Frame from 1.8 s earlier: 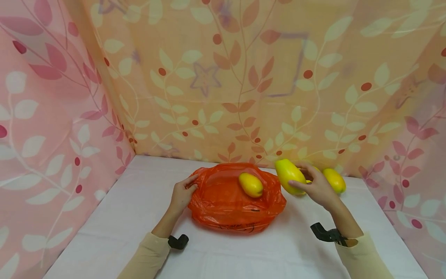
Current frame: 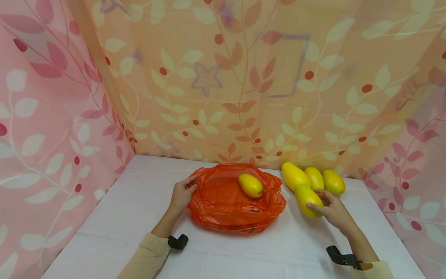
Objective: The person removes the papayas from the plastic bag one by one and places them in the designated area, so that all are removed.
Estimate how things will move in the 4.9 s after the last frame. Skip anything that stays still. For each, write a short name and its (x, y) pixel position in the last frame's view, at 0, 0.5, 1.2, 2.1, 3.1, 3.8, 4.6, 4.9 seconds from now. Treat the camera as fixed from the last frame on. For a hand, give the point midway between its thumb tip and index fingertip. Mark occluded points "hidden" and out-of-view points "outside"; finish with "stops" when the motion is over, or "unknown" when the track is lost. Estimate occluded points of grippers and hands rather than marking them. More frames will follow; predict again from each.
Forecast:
yellow-green papaya: (309, 201) (312, 208) stops
right hand: (311, 198) (313, 204) (313, 206) (318, 202) (313, 178) (283, 172) (257, 173) (251, 173)

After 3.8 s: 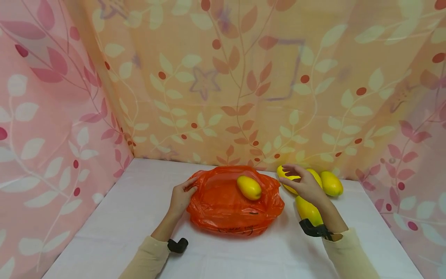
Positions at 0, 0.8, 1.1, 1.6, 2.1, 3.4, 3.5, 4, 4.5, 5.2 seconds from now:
right hand: (281, 173) (255, 174) (250, 175) (245, 180) (241, 183) (237, 190) (237, 189) (239, 185) (243, 181) (244, 183)

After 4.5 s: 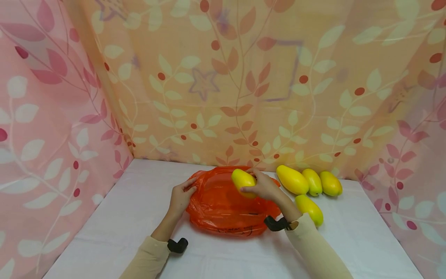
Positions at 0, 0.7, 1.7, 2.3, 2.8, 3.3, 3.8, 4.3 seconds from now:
yellow papaya: (245, 183) (246, 184) (249, 181) (259, 178) (276, 175) (294, 176) (312, 182) (321, 188)
right hand: (243, 182) (243, 183) (247, 180) (257, 176) (276, 172) (295, 173) (312, 180) (322, 185)

